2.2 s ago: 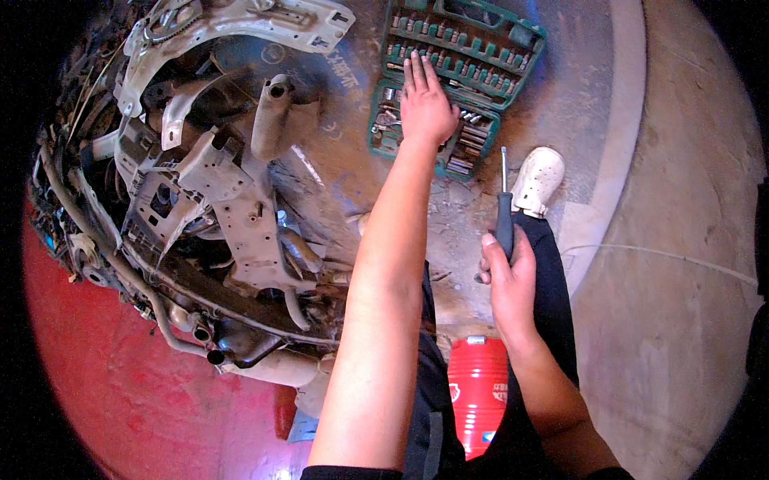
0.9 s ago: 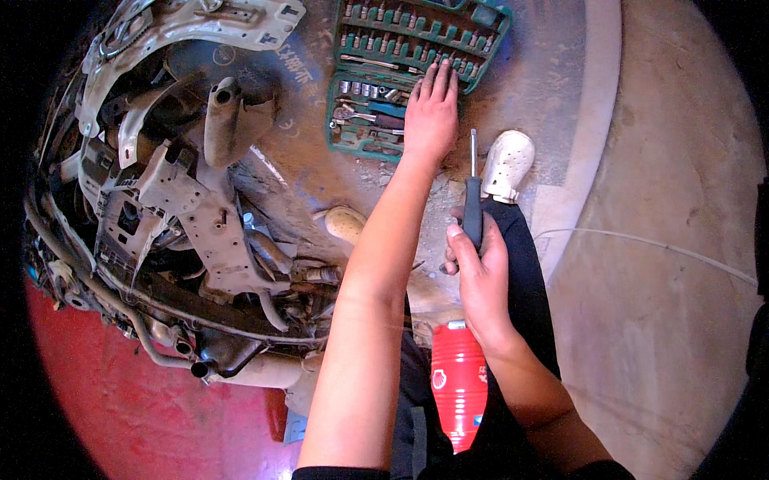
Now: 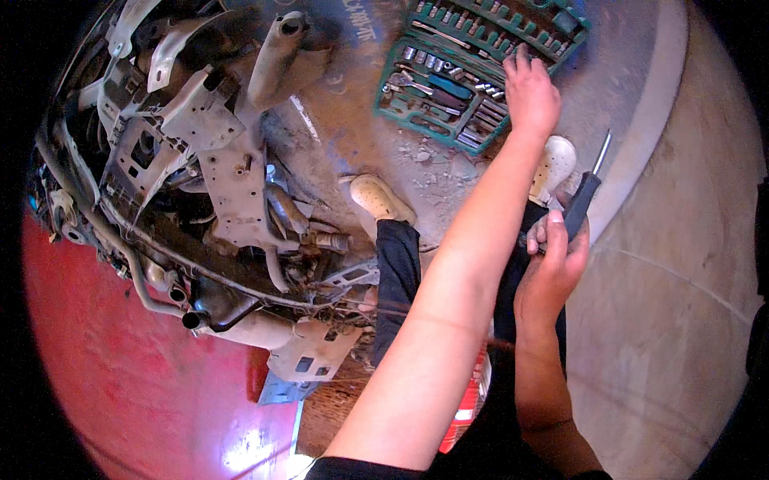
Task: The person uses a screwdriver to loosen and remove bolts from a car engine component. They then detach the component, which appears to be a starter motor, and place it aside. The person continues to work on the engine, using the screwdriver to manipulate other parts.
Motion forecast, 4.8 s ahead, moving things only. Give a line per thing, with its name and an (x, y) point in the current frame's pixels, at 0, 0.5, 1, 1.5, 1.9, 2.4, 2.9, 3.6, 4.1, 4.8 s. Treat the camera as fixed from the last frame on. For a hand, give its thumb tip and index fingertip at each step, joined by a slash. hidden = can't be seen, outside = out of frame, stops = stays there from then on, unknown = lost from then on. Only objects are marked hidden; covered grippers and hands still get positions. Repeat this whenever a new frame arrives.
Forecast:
dark-handled socket screwdriver: (585, 192) (586, 189) (584, 192) (587, 190) (540, 187) (507, 193) (485, 195) (393, 311) (380, 397) (298, 432)
small chrome socket: (523, 52) (503, 50) (505, 54) (513, 157) (482, 200) (449, 175) (435, 181) (343, 268) (343, 354) (268, 388)
left hand: (545, 85)/(534, 67) (521, 69)/(512, 48) (520, 66)/(511, 60) (525, 152)/(520, 153) (483, 177)/(487, 194) (384, 169)/(448, 159) (352, 183)/(432, 143) (332, 261)/(339, 248) (329, 341)/(338, 327) (256, 381)/(257, 376)
right hand: (556, 211)/(558, 197) (558, 210)/(558, 193) (556, 211)/(556, 194) (560, 208)/(560, 196) (511, 214)/(519, 204) (450, 230)/(493, 205) (484, 218)/(473, 206) (390, 336)/(405, 313) (381, 417)/(393, 397) (303, 442)/(307, 438)

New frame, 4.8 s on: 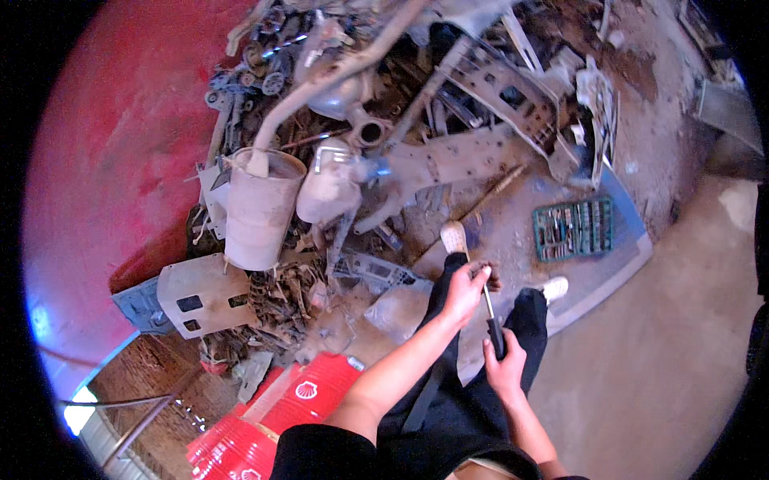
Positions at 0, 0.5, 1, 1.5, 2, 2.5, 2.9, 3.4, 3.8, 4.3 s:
dark-handled socket screwdriver: (494, 326) (485, 274) (546, 168) (512, 108) (475, 87) (508, 126) (516, 168) (480, 195) (474, 188) (499, 191)
small chrome socket: (483, 281) (495, 213) (503, 104) (465, 72) (445, 63) (489, 92) (514, 138) (481, 171) (473, 164) (503, 165)
long dark metal bar: hidden hidden hidden hidden hidden hidden (456, 104) (442, 119) (427, 128) (431, 139)
left hand: (488, 268)/(495, 265) (458, 194)/(469, 195) (488, 80)/(511, 80) (456, 70)/(469, 71) (382, 71)/(386, 73) (409, 101)/(405, 99) (449, 117)/(442, 112) (463, 115)/(455, 118) (441, 135)/(435, 140) (457, 174)/(448, 182)
right hand: (489, 339)/(498, 334) (476, 285)/(485, 275) (565, 167)/(540, 184) (526, 114)/(521, 121) (478, 91)/(483, 98) (506, 136)/(508, 140) (508, 175)/(510, 178) (474, 201)/(478, 203) (468, 197)/(475, 195) (491, 197)/(498, 197)

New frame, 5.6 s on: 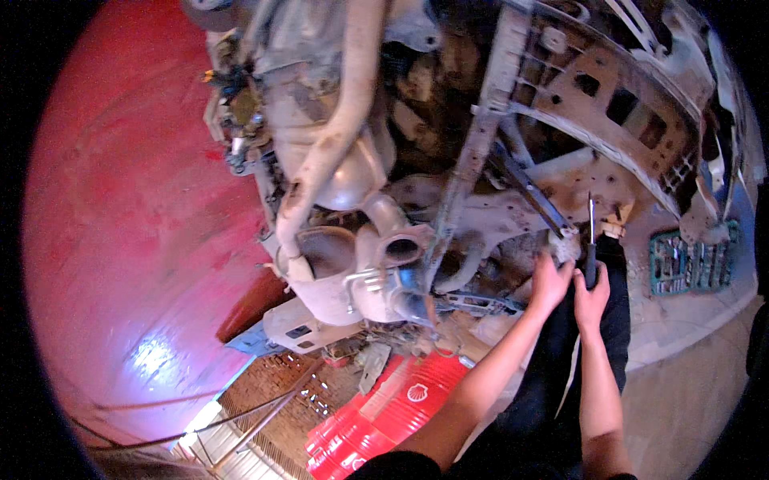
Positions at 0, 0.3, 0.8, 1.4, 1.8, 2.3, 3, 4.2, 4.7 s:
dark-handled socket screwdriver: (591, 250) (565, 252) (560, 243) (556, 241) (552, 246) (558, 227) hidden (580, 198) (597, 159)
small chrome socket: (591, 204) (552, 213) (540, 204) (547, 199) (544, 200) (551, 189) hidden (560, 176) hidden
small motor with metal bracket and orange connector: (238, 106) (238, 106) (239, 80) (253, 126) (246, 178) (256, 115) (280, 123) (247, 122) (213, 129)
left hand: (570, 259)/(553, 250) (319, 190)/(278, 180) (248, 98)/(229, 99) (255, 123)/(253, 127) (242, 175)/(242, 173) (266, 112)/(256, 125) (286, 119)/(282, 126) (254, 119)/(243, 126) (218, 129)/(210, 135)
right hand: (580, 270)/(588, 266) (560, 270)/(567, 270) (556, 257)/(563, 254) (546, 253)/(553, 253) (547, 257)/(554, 253) (555, 239)/(564, 230) (557, 186)/(566, 170) (584, 216)/(588, 206) (592, 169)/(601, 165)

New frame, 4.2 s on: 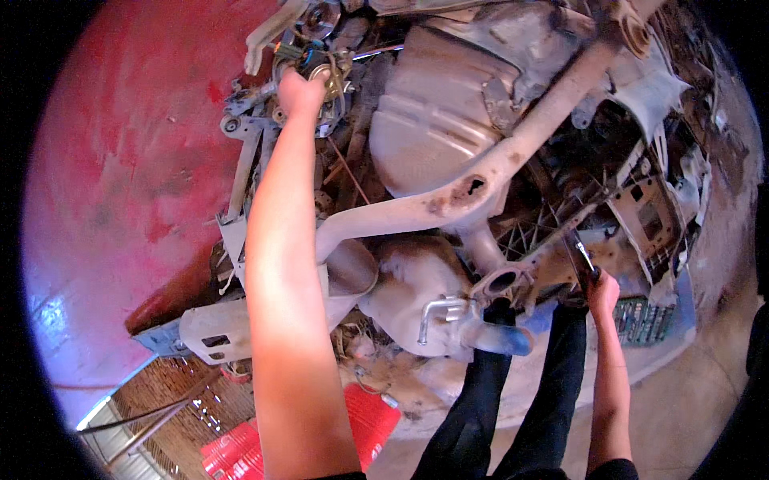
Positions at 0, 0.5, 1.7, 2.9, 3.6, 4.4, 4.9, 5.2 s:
dark-handled socket screwdriver: (590, 264) (609, 239) (613, 313) (575, 321) (494, 257) (497, 261) (499, 265) (520, 263)
small chrome socket: (578, 245) hidden (607, 287) (576, 285) hidden hidden (466, 249) (485, 246)
small motor with metal bracket and orange connector: (317, 70) (284, 50) (400, 122) (330, 147) (352, 139) (351, 137) (356, 159) (365, 140)
left hand: (328, 71)/(302, 72) (288, 54)/(262, 56) (381, 98)/(387, 103) (345, 150)/(337, 131) (349, 157)/(347, 146) (325, 158)/(347, 108) (345, 186)/(348, 133) (361, 178)/(365, 137)
right hand: (591, 277)/(594, 271) (606, 245)/(610, 244) (611, 323)/(613, 322) (565, 331)/(567, 337) (500, 279)/(501, 264) (512, 283)/(511, 273) (527, 290)/(525, 280) (547, 291)/(544, 281)

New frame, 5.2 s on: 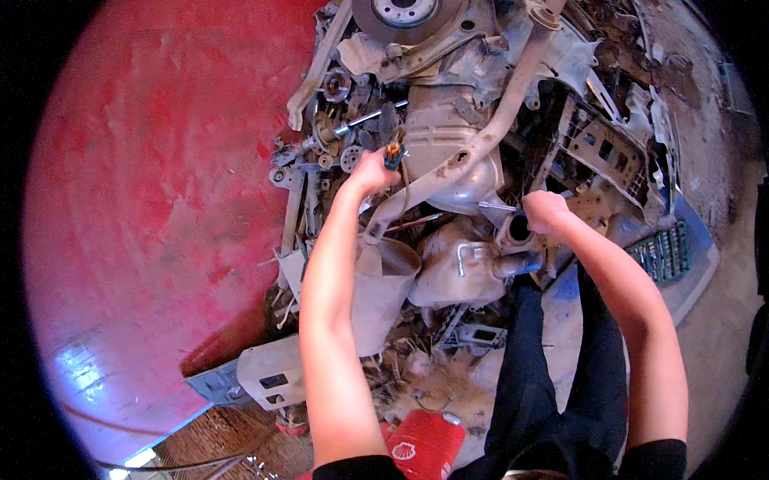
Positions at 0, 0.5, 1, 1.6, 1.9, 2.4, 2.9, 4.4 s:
dark-handled socket screwdriver: (512, 209) (545, 212) (549, 159) (408, 60) (404, 70) (404, 47) hidden (620, 192)
small chrome socket: (484, 204) (513, 198) (500, 145) hidden hidden hidden hidden (592, 155)
small motor with metal bracket and orange connector: (392, 154) (399, 166) (373, 176) (353, 131) (374, 142) (374, 123) (365, 117) (370, 102)
left hand: (394, 180)/(390, 157) (396, 191)/(389, 161) (385, 183)/(381, 177) (364, 141)/(361, 130) (384, 141)/(377, 136) (381, 130)/(376, 127) (375, 121)/(368, 121) (361, 101)/(357, 108)
right hand: (538, 221)/(535, 217) (536, 229)/(535, 208) (525, 185)/(537, 184) (401, 90)/(405, 77) (381, 74)/(399, 65) (399, 55)/(407, 46) (375, 52)/(378, 41) (588, 197)/(592, 203)

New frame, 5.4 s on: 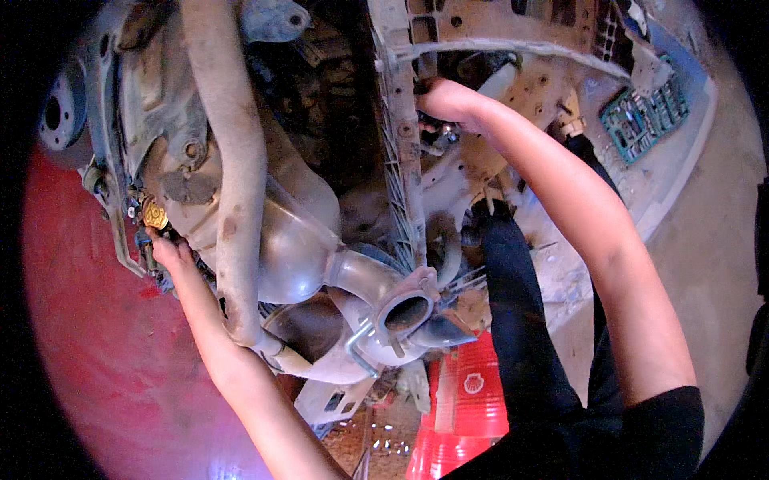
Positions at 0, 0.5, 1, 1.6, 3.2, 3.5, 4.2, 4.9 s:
dark-handled socket screwdriver: (423, 91) (608, 103) outside (514, 11) stops
long dark metal bar: (430, 130) hidden hidden (434, 143) hidden hidden (418, 76) (460, 133)
left hand: (146, 224)/(156, 218) (159, 213)/(163, 213) (164, 205)/(167, 203) (164, 194)/(163, 188) unknown
right hand: (408, 107)/(414, 117) (595, 117)/(600, 114) (510, 8)/outside (398, 94)/(384, 93) (369, 77)/(358, 68) (375, 64)/(372, 54) (370, 79)/(360, 68) (485, 159)/(491, 128)

